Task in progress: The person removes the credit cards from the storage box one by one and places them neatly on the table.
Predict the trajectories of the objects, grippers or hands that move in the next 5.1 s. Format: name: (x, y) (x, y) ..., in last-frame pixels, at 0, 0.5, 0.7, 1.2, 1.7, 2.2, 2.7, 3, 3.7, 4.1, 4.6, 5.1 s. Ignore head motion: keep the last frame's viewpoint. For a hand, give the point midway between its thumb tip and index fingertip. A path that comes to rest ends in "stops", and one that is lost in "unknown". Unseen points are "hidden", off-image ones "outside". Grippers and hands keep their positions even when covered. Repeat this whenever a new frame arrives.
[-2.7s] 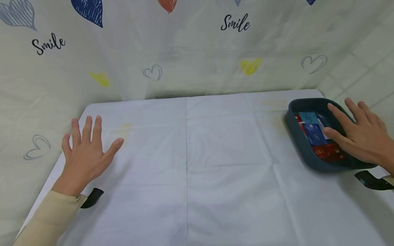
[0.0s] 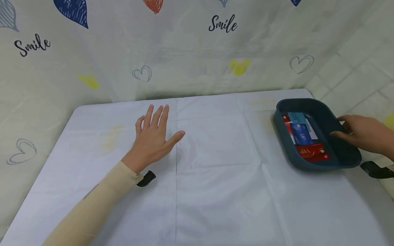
dark teal storage box: (315, 134) (312, 135) (310, 136) (308, 138) (304, 138) (299, 139) (290, 140) (288, 140) (277, 141) (267, 142) (257, 142) (244, 142)
left hand: (180, 119) (191, 117) (195, 116) unknown

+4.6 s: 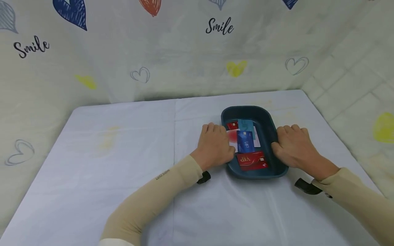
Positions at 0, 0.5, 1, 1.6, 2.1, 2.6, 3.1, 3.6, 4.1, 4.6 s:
dark teal storage box: (254, 142) (240, 143) (230, 143) (219, 144) (210, 144) (201, 146) stops
left hand: (231, 143) (219, 144) (209, 144) (198, 144) (190, 145) (181, 146) stops
right hand: (286, 142) (273, 142) (262, 141) (250, 142) (242, 143) (234, 145) (232, 145) (229, 138) (228, 135) (228, 135)

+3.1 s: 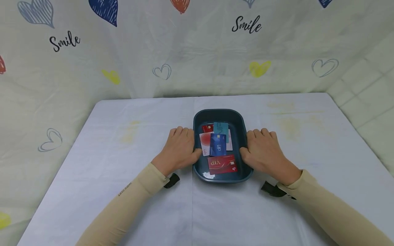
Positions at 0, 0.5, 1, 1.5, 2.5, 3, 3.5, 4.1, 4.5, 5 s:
left hand: (199, 144) (199, 146) (199, 145) (199, 145) (219, 142) (229, 147) (236, 149) (235, 153) (234, 159) (234, 163)
right hand: (255, 146) (252, 139) stops

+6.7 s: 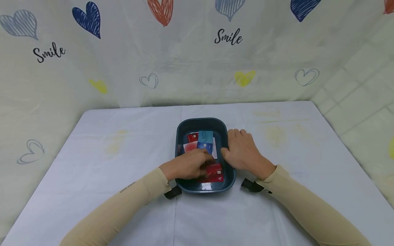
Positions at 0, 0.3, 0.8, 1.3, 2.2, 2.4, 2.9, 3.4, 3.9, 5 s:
red VIP card: (210, 174) (210, 175) (211, 176) (213, 177) (216, 172) (215, 169) (212, 164) (203, 150) (185, 135) (166, 131)
left hand: (217, 171) (217, 169) (217, 170) (218, 170) (216, 165) (215, 164) (211, 158) (200, 144) (182, 131) (164, 129)

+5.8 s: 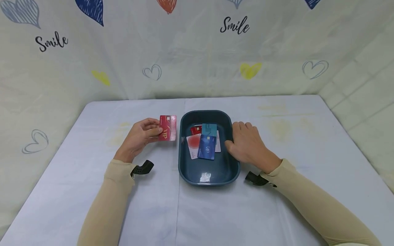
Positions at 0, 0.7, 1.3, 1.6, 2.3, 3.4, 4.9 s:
red VIP card: (167, 128) (165, 132) (167, 135) (167, 136) (168, 137) (176, 146) (176, 146)
left hand: (166, 126) (165, 130) (166, 131) (165, 130) (163, 130) (161, 129) (188, 123)

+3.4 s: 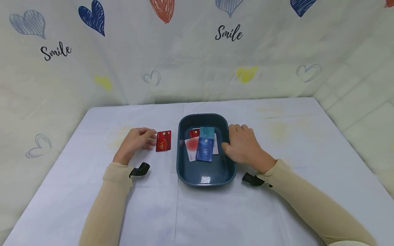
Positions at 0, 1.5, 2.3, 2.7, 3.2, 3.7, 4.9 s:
left hand: (160, 132) (185, 126) (203, 131) (209, 131) (216, 126) (217, 131) (215, 142)

